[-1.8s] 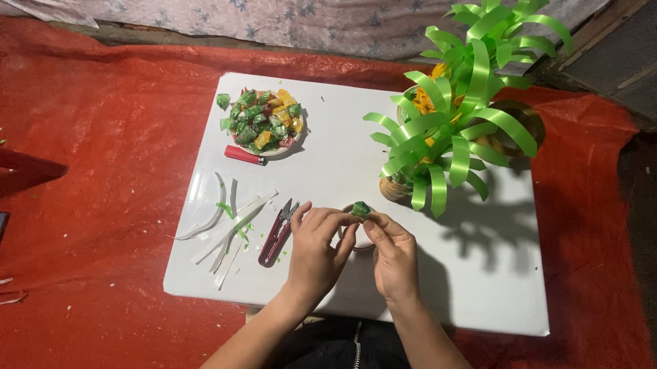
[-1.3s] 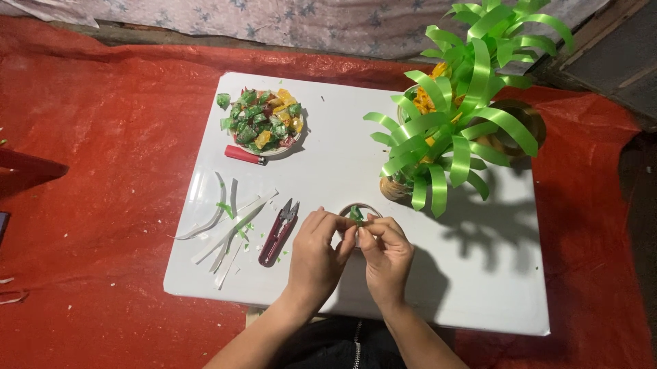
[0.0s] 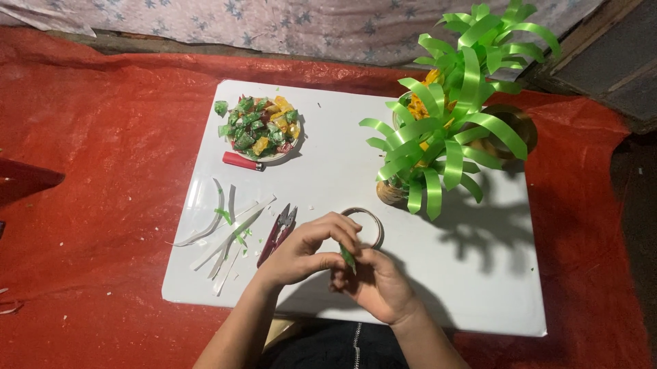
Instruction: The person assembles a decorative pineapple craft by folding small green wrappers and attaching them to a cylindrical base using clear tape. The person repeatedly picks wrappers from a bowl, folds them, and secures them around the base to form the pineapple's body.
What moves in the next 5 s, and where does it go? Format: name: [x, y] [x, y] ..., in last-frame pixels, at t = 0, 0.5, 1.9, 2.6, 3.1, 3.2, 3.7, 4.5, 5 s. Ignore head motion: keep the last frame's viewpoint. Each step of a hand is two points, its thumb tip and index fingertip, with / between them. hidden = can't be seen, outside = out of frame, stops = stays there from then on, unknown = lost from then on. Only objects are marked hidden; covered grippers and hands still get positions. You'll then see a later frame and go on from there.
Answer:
small green candy wrapper: [348, 257] [348, 233] [329, 204] [354, 182] [375, 185] [376, 186] [380, 188] [390, 191] [390, 190]
pineapple craft with green wrappers, ribbon leaves and taped cylindrical base: [407, 164] [407, 164] [407, 159] [380, 164] [383, 163] [382, 163] [387, 165] [398, 167] [401, 168]
left hand: [345, 263]/[353, 255] [354, 244]/[345, 232] [332, 208]/[327, 197] [354, 187]/[349, 176] [376, 188]/[371, 178] [376, 189]/[373, 179] [380, 191]/[378, 180] [388, 196]/[386, 183] [388, 195]/[360, 172]
right hand: [353, 252]/[345, 253] [355, 240]/[356, 235] [380, 196]/[397, 173] [360, 211]/[365, 189] [402, 196]/[371, 180] [402, 197]/[371, 180] [407, 196]/[372, 180] [387, 205]/[386, 173] [390, 201]/[383, 188]

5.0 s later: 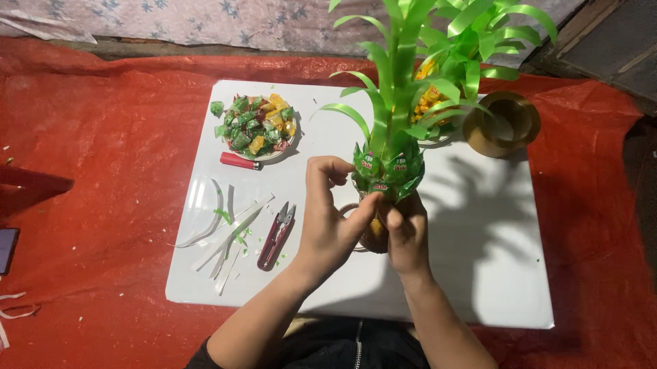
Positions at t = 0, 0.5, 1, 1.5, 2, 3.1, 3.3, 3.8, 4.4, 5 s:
pineapple craft with green wrappers, ribbon leaves and taped cylindrical base: [388, 164] [386, 168] [373, 171] [372, 174] [375, 172] [389, 168] [388, 170] [382, 177] [386, 166] [387, 167]
left hand: [377, 192]/[348, 170] [383, 195]/[348, 147] [372, 196]/[332, 150] [360, 184]/[333, 140] [371, 210]/[338, 149] [357, 197]/[358, 190] [362, 202]/[356, 195] [357, 204]/[354, 208] [361, 199]/[361, 203] [367, 198]/[363, 198]
right hand: [381, 198]/[376, 185] [385, 204]/[375, 196] [382, 214]/[372, 198] [382, 205]/[361, 197] [374, 208]/[365, 202] [366, 209]/[366, 188] [379, 207]/[373, 184] [364, 205]/[370, 176] [396, 195]/[375, 183] [391, 206]/[374, 176]

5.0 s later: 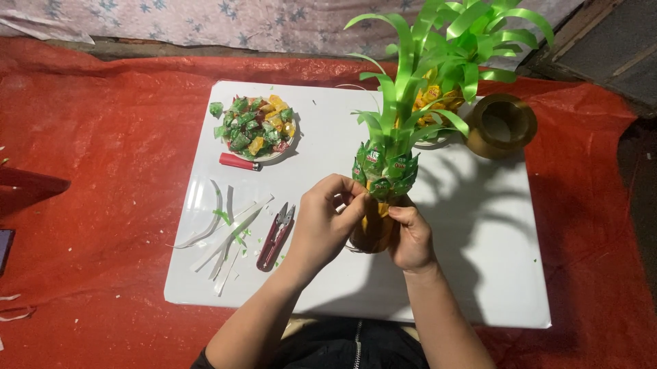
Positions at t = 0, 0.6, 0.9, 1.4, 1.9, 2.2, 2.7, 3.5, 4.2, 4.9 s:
pineapple craft with green wrappers, ribbon leaves and taped cylindrical base: [386, 167] [386, 170] [384, 170] [380, 173] [374, 179] [374, 184] [372, 179] [395, 186] [399, 175] [408, 178]
left hand: [367, 198]/[363, 198] [367, 200]/[359, 203] [358, 198]/[349, 194] [372, 208]/[381, 203] [383, 211]/[363, 176] [373, 206]/[335, 173] [365, 197]/[326, 152] [371, 217]/[354, 161] [366, 227]/[358, 204] [384, 254]/[395, 218]
right hand: [390, 206]/[374, 177] [373, 203]/[371, 177] [385, 204]/[364, 189] [384, 204]/[364, 190] [382, 222]/[362, 218] [377, 234]/[358, 198] [371, 219]/[365, 201] [415, 216]/[366, 190] [410, 208]/[363, 190] [415, 218]/[373, 177]

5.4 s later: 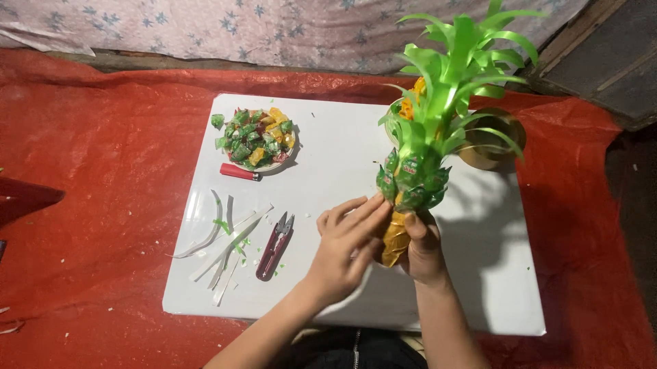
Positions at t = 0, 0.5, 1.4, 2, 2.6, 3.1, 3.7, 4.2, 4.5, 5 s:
pineapple craft with green wrappers, ribbon leaves and taped cylindrical base: [415, 175] [392, 173] [387, 185] [391, 184] [389, 175] [378, 174] [373, 189] [366, 188] [359, 191] [343, 187]
left hand: [377, 239]/[387, 206] [348, 215]/[354, 201] [365, 215]/[359, 217] [371, 219]/[366, 224] [364, 232]/[378, 211] [352, 218]/[331, 182] [374, 227]/[334, 170] [375, 239]/[294, 163] [368, 232]/[332, 170] [368, 225]/[347, 178]
right hand: [406, 216]/[387, 191] [368, 228]/[376, 190] [376, 216]/[378, 187] [386, 218]/[380, 198] [375, 218]/[380, 186] [382, 216]/[383, 184] [399, 214]/[370, 194] [370, 244]/[343, 193] [374, 226]/[345, 187] [366, 232]/[349, 202]

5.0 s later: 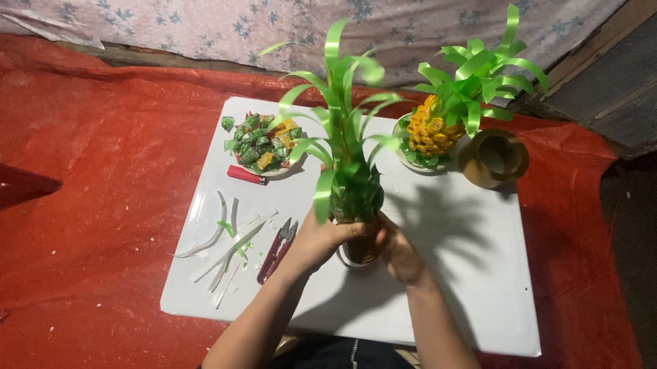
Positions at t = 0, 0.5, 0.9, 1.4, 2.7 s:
pineapple craft with green wrappers, ribbon leaves and taped cylindrical base: [355, 189] [362, 199] [363, 199] [375, 199] [374, 209]
left hand: [379, 227]/[359, 180] [374, 246]/[379, 222] [381, 234]/[385, 220] [390, 245]/[400, 231] [371, 265]/[389, 230]
right hand: [375, 235]/[358, 204] [370, 257]/[347, 224] [370, 259]/[349, 217] [407, 249]/[354, 242] [402, 260]/[365, 226]

